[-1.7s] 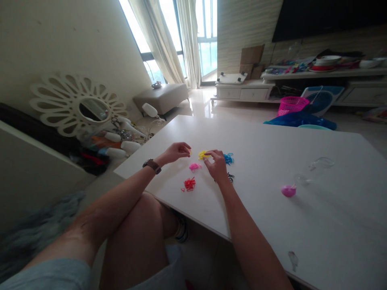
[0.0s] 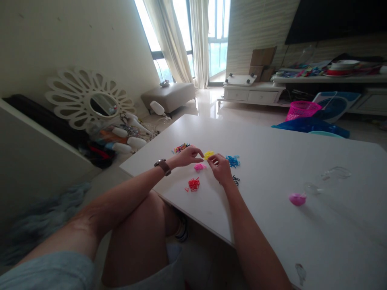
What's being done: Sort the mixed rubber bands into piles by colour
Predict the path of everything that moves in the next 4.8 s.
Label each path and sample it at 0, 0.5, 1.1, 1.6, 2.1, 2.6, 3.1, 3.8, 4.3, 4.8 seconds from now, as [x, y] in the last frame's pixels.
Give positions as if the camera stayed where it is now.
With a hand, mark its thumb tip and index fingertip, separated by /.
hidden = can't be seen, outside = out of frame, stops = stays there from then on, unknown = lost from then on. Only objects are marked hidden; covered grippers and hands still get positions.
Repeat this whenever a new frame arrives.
left hand: [204, 160]/[202, 159] [205, 159]/[203, 158] [206, 160]/[203, 160] [199, 156]/[196, 156] [198, 155]/[195, 156] [198, 153]/[196, 154] [204, 149]/[205, 155] [211, 156]/[213, 160] [209, 162]/[210, 159] [210, 159]/[210, 160]
right hand: [209, 160]/[208, 161] [210, 160]/[209, 161] [210, 160]/[209, 162] [215, 159]/[214, 161] [214, 159]/[213, 161] [217, 157]/[217, 159] [216, 159]/[216, 160] [209, 163]/[206, 162] [215, 158]/[213, 159] [214, 158]/[213, 159]

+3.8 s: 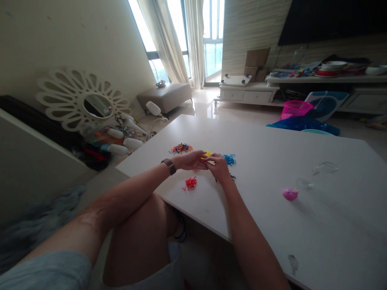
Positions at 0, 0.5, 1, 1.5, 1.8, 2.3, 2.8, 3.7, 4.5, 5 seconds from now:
red rubber band: [204, 160] [209, 157] [209, 157] [207, 155] [206, 157] [204, 157] [205, 158] [204, 157] [191, 177] hidden
left hand: [208, 155]/[210, 158] [206, 161]/[207, 158] [207, 158]/[207, 158] [200, 154]/[201, 155] [200, 155]/[200, 157] [200, 157]/[200, 158] [202, 158]/[202, 160] [199, 156]/[199, 157] [190, 177]/[190, 176] [179, 158]/[176, 159]
right hand: [206, 162]/[203, 161] [211, 157]/[209, 157] [211, 157]/[210, 158] [214, 157]/[213, 160] [212, 158]/[211, 160] [207, 159]/[207, 159] [208, 160]/[207, 162] stops

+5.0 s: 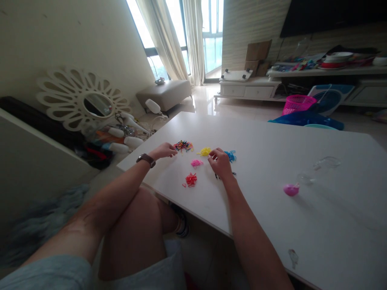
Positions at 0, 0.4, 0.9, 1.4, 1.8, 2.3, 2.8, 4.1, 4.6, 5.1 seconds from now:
left hand: [179, 155]/[176, 156] [174, 155]/[173, 152] [175, 154]/[175, 154] [176, 154]/[175, 154] [176, 154]/[175, 154] [175, 153]/[175, 153] [175, 150]/[173, 152] [200, 157]/[198, 159] stops

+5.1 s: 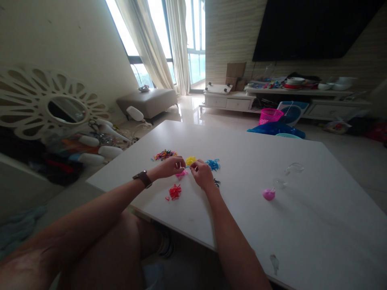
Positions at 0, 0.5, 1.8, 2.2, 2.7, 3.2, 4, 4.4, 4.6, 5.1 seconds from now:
left hand: [184, 170]/[184, 170] [185, 169]/[184, 170] [179, 162]/[177, 164] [174, 160]/[174, 161] [156, 164]/[158, 161] [165, 168]/[169, 166] [162, 168]/[166, 165] unknown
right hand: [192, 167]/[190, 170] [191, 168]/[191, 170] [195, 166]/[194, 168] [196, 167]/[195, 169] [197, 167]/[197, 169] [206, 167]/[207, 168] [230, 173]/[232, 172] [232, 202]/[232, 202] [226, 207]/[226, 208] [215, 208]/[216, 206]

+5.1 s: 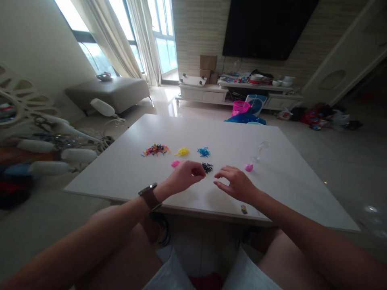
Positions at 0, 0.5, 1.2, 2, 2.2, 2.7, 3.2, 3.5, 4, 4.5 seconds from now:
yellow rubber band: [205, 176] [209, 183] [209, 182] [210, 180] [210, 177] [209, 187] [210, 188] [210, 188] [210, 190] hidden
left hand: [202, 176]/[204, 177] [205, 185]/[208, 186] [205, 186]/[205, 182] [202, 180]/[203, 183] [200, 178]/[201, 180] [203, 189]/[205, 189] [204, 190]/[205, 192] [205, 191]/[206, 193] [206, 192]/[206, 193] [193, 168]/[194, 171]
right hand: [215, 182]/[215, 181] [211, 189]/[212, 186] [212, 184]/[213, 186] [218, 181]/[218, 185] [220, 178]/[220, 183] [216, 190]/[216, 193] stops

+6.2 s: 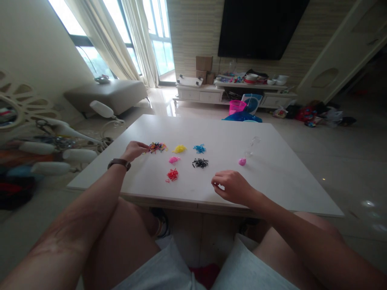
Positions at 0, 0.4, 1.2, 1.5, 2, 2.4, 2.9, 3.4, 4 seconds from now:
black rubber band: [150, 150] [169, 153] [206, 171] [207, 172] [207, 172] [208, 172] [209, 173] [210, 163] [210, 174]
left hand: [154, 150]/[150, 149] [170, 152]/[168, 150] [204, 171]/[204, 169] [205, 173]/[205, 171] [205, 175]/[205, 172] [207, 176]/[205, 173] [208, 177]/[206, 176] [198, 163]/[196, 164] [208, 176]/[206, 175]
right hand: [216, 185]/[216, 189] [215, 184]/[215, 187] [209, 177]/[209, 175] [209, 178]/[210, 177] [211, 175]/[210, 177] [213, 175]/[212, 177] [214, 174]/[213, 178] [223, 167]/[223, 172] [216, 176]/[216, 180]

